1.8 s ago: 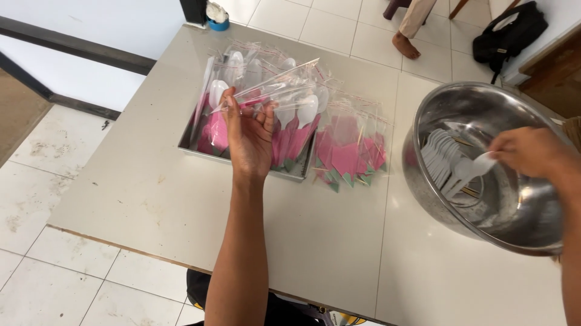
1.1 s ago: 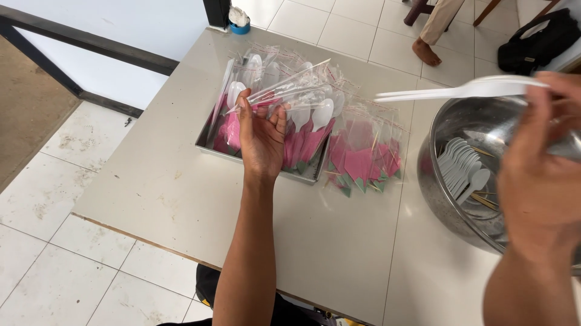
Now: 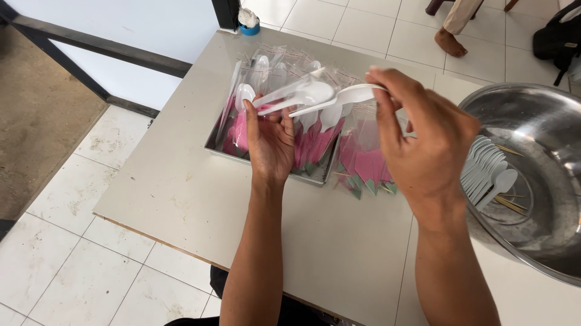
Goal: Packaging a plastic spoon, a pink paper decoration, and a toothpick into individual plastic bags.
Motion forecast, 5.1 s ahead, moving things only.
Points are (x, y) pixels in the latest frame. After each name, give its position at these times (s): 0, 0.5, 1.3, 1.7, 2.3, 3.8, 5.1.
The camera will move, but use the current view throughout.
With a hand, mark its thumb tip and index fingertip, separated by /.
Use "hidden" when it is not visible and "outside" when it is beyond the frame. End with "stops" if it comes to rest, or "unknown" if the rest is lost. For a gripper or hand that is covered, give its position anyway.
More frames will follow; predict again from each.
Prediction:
clear plastic bag: (292, 91) (303, 88) (344, 105) (299, 119) stops
white plastic spoon: (301, 97) (298, 88) (342, 113) (296, 122) stops
white plastic spoon: (345, 97) (363, 147) (389, 135) (422, 118) (429, 117) (454, 103) (459, 105)
clear bag with pink paper decoration: hidden hidden hidden hidden (372, 153) (374, 134) (361, 158)
packed bag with spoon and pink paper: (242, 118) (242, 118) (242, 118) (246, 99) (249, 102) (247, 118) (247, 118)
left hand: (245, 103)/(261, 94) (252, 107)/(288, 97) (320, 125)/(329, 112) (246, 125)/(233, 91) (252, 120)/(241, 98) (360, 135)/(361, 116) (349, 124)/(360, 122)
right hand: (379, 82)/(377, 72) (352, 112)/(337, 113) (371, 92)/(360, 96) (414, 73)/(403, 77) (424, 71)/(413, 76) (412, 81)/(414, 63) (471, 40)/(467, 55)

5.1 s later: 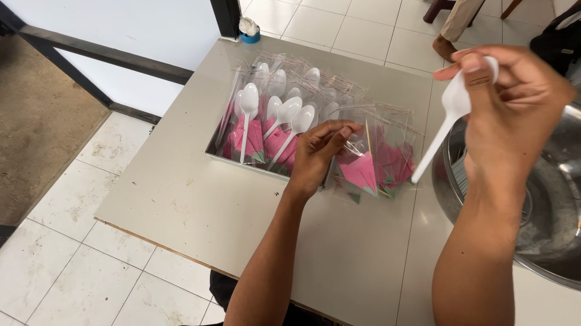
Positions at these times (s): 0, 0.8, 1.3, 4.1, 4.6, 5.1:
white plastic spoon: (453, 110) (438, 86) (417, 80) hidden (420, 103) (384, 197)
clear bag with pink paper decoration: (360, 163) (339, 168) (346, 173) hidden (396, 139) (402, 248)
left hand: (348, 130)/(359, 128) (336, 130)/(347, 125) (354, 140)/(356, 129) unknown
right hand: (462, 49)/(460, 63) (459, 51)/(458, 48) (442, 54)/(436, 53) unknown

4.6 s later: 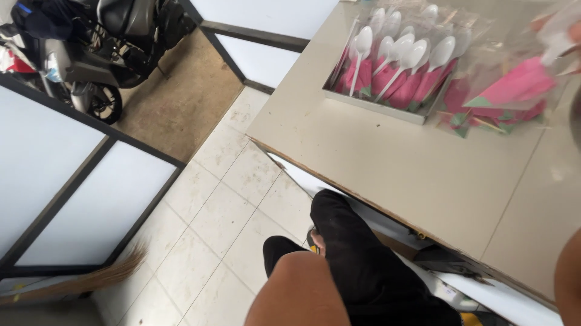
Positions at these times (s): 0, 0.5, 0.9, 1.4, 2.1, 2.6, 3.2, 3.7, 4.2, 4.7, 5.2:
white plastic spoon: (558, 41) (482, 122) (488, 139) (486, 142) (488, 136) (491, 139) (485, 152) (485, 154) (490, 191) (493, 166) (521, 129)
clear bag with pink paper decoration: (517, 83) (493, 166) (490, 178) (492, 182) (494, 175) (496, 178) (492, 190) (494, 193) (498, 231) (468, 199) (476, 158)
right hand: (526, 51)/(528, 41) (485, 125)/(476, 104) (487, 144)/(482, 119) (484, 152)/(479, 130) (484, 149)/(481, 128) (488, 149)/(483, 127) (483, 152)/(477, 131) (480, 157)/(476, 138) (491, 187)/(488, 171) (494, 148)/(503, 143) (519, 125)/(520, 114)

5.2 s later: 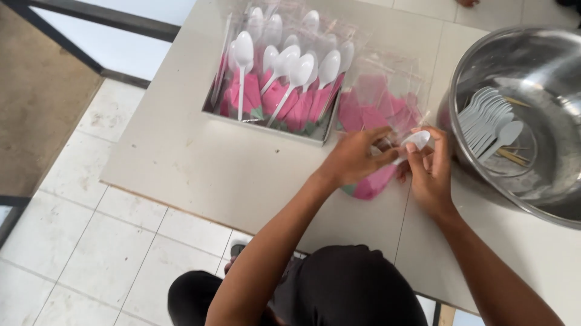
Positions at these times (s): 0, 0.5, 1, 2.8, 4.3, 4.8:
white plastic spoon: (413, 145) (396, 133) (363, 113) (295, 67) stops
clear bag with pink paper decoration: (379, 174) (382, 169) (370, 153) (287, 95) stops
white plastic spoon: hidden hidden hidden hidden (389, 161) (400, 155)
clear bag with pink paper decoration: hidden hidden hidden (380, 103) (355, 150) (352, 134)
left hand: (403, 155)/(396, 140) (388, 139)/(397, 125) (369, 130)/(369, 121) (370, 104)/(379, 83) (369, 115)/(370, 106) (360, 103)/(354, 105)
right hand: (414, 144)/(413, 132) (402, 145)/(428, 107) (517, 127)/(515, 107) unknown

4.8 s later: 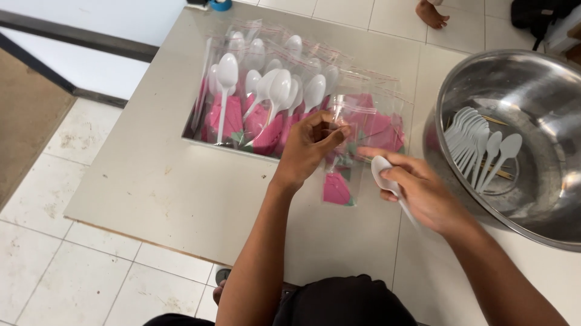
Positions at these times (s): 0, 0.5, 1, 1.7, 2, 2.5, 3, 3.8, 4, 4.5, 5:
white plastic spoon: (390, 183) (442, 72) (394, 75) (366, 107) (359, 127) (349, 118) (301, 62) (319, 85) (315, 89) (307, 92) (307, 92)
clear bag with pink paper decoration: (341, 163) (326, 166) (333, 165) (346, 160) (347, 156) (348, 141) (285, 91) (305, 108) (306, 108) (299, 110) (299, 110)
clear bag with pink paper decoration: hidden hidden hidden hidden hidden hidden (388, 122) (388, 122) (388, 122) (374, 118) (387, 101)
left hand: (348, 131)/(342, 133) (340, 131)/(328, 139) (346, 131)/(348, 130) (348, 127)/(346, 128) (348, 125)/(341, 128) (342, 121)/(336, 100) (266, 117)/(271, 80) (308, 116)/(299, 101) (306, 123)/(313, 105) (296, 112)/(302, 102) (307, 112)/(314, 103)
right hand: (387, 172)/(364, 153) (482, 44)/(488, 23) (414, 49)/(424, 41) (377, 75)/(372, 76) (369, 114)/(347, 98) (370, 106)/(361, 90) (423, 58)/(416, 58) (421, 56)/(413, 67) (419, 57)/(408, 58) (351, 117)/(366, 99) (393, 105)/(394, 71)

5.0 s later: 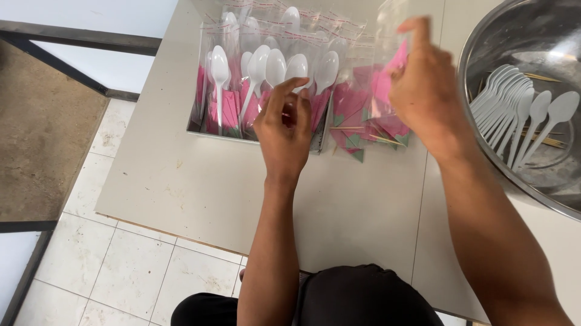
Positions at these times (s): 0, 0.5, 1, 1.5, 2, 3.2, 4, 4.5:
clear bag with pink paper decoration: (390, 72) (329, 123) (327, 116) (330, 115) (350, 119) (269, 85) (277, 89) (281, 84)
left hand: (300, 95)/(306, 85) (300, 90)/(308, 95) (336, 109)/(340, 104) (328, 105)/(327, 109) (344, 117)/(343, 92) (228, 96)/(206, 64) (242, 91)/(221, 69) (240, 87)/(238, 88)
right hand: (401, 76)/(399, 36) (341, 132)/(341, 109) (332, 89)/(327, 75) (343, 65)/(338, 42) (343, 86)/(341, 67) (311, 113)/(296, 94) (306, 129)/(285, 103) (464, 88)/(446, 61)

